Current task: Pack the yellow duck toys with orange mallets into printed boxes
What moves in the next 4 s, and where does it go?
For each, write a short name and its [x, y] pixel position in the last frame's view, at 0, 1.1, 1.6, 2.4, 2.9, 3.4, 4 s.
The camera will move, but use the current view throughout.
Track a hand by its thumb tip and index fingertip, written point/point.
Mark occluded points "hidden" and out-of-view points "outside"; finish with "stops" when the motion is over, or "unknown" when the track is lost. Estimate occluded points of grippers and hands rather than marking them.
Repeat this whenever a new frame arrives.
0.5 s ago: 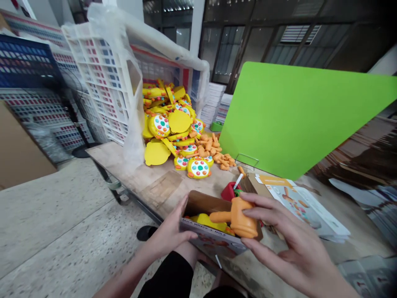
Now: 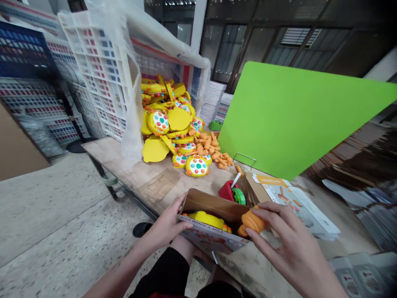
orange toy mallet: [251, 222] [261, 245] [249, 229] [246, 230] [245, 229] [239, 232] [245, 231]
yellow duck toy: [208, 221] [205, 239] [207, 230] [216, 231] stops
printed toy box: [214, 228] [227, 242] [221, 233] stops
left hand: [188, 222]/[189, 191] [185, 247]/[195, 218] [187, 246]/[193, 214] [200, 215]/[200, 201] [200, 217]/[200, 206] [198, 217]/[200, 207] [197, 217]/[196, 200]
right hand: [249, 230]/[251, 213] [231, 261]/[202, 242] [230, 245]/[205, 233] [255, 223]/[252, 212] [251, 236]/[245, 224] [246, 234]/[236, 223] [248, 238]/[242, 228]

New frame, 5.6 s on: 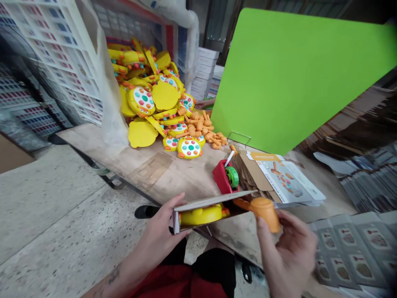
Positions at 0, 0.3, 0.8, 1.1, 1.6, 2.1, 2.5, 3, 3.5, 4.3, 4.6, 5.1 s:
orange toy mallet: hidden [244, 199] [238, 202] [280, 221] [268, 218] stops
yellow duck toy: [202, 215] [203, 210] [202, 210] [198, 214] [192, 226] [210, 221] [206, 226] [215, 223] [215, 224] [262, 233] [225, 207] [212, 185]
printed toy box: [211, 213] [211, 208] [210, 207] [208, 210] [217, 212] [220, 212] [219, 214] hidden hidden [199, 214] [187, 209] [202, 210]
left hand: [186, 226]/[183, 196] [187, 222]/[184, 191] [185, 222]/[185, 192] [182, 226]/[179, 196] [185, 232]/[186, 199] [193, 236]/[187, 195] [180, 224]/[184, 196] unknown

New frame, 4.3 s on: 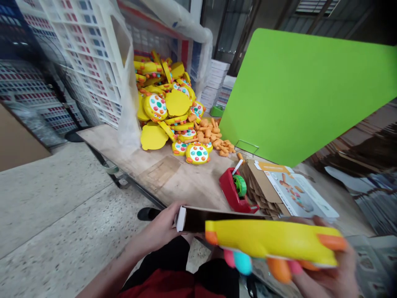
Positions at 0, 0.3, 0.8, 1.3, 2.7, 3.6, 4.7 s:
orange toy mallet: [278, 230] [278, 230] [278, 230] hidden [303, 225] [194, 209] hidden
yellow duck toy: [273, 244] [236, 215] [223, 192] [216, 211] [217, 208] [219, 210] hidden
printed toy box: [208, 219] [196, 213] [210, 216] [216, 213] stops
left hand: [189, 230]/[192, 209] [186, 229]/[192, 202] [188, 227]/[193, 197] [185, 224]/[192, 197] [189, 216]/[189, 188] [190, 200]/[192, 186] [194, 220]/[204, 207]
right hand: [271, 249]/[294, 221] [249, 223]/[264, 199] [234, 198]/[242, 171] [247, 220]/[233, 208] [283, 228]/[325, 227] [253, 209]/[251, 200] [245, 224]/[239, 210]

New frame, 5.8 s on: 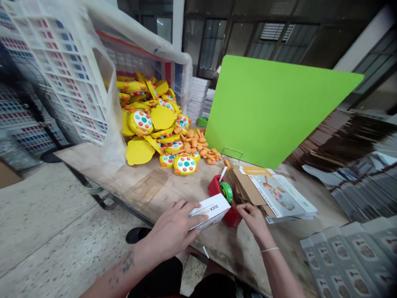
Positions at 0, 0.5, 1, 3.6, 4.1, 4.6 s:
printed toy box: [275, 193] [275, 193] [275, 193] [275, 193] [280, 195] [189, 169]
strip of clear tape: hidden [241, 216] [212, 224] hidden hidden hidden
right hand: [236, 205]/[236, 209] [242, 222]/[241, 227] [213, 225]/[215, 236] [282, 204]/[298, 207] [297, 211]/[296, 213] [203, 245]/[202, 230]

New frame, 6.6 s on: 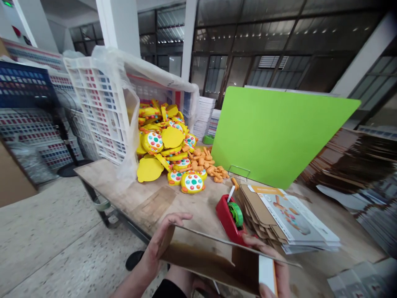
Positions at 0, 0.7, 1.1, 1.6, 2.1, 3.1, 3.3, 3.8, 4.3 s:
printed toy box: [220, 258] [213, 251] [212, 255] [214, 254] [220, 253] [208, 225] [208, 226] [211, 227] [206, 225]
strip of clear tape: hidden hidden hidden hidden hidden [254, 239] [255, 241] [218, 239] [207, 237]
left hand: [154, 240]/[182, 227] [184, 257]/[192, 229] [187, 265]/[196, 237] [187, 267]/[201, 246] [196, 267]/[207, 251] [196, 238]/[210, 227] [195, 238]/[209, 229] [197, 245]/[214, 228] [193, 243]/[205, 228]

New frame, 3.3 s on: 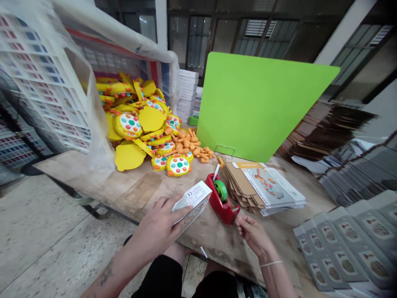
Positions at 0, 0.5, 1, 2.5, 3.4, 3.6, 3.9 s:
printed toy box: [192, 206] [194, 207] [190, 206] [166, 227] [167, 225] [169, 231] [201, 227]
yellow duck toy: [179, 166] [179, 166] [179, 166] [175, 160] [224, 214] [225, 212] [216, 188]
strip of clear tape: [236, 212] [200, 217] [192, 217] hidden hidden hidden hidden
left hand: [179, 220]/[193, 209] [181, 225]/[196, 208] [176, 225]/[189, 209] [171, 156]/[171, 155] [167, 209]/[166, 199] [170, 209]/[168, 206] [195, 220]/[191, 216]
right hand: [235, 218]/[235, 222] [199, 217]/[203, 224] [190, 220]/[197, 228] [197, 221]/[202, 206] [240, 210]/[238, 203] [243, 208]/[242, 199] [229, 193]/[233, 181]

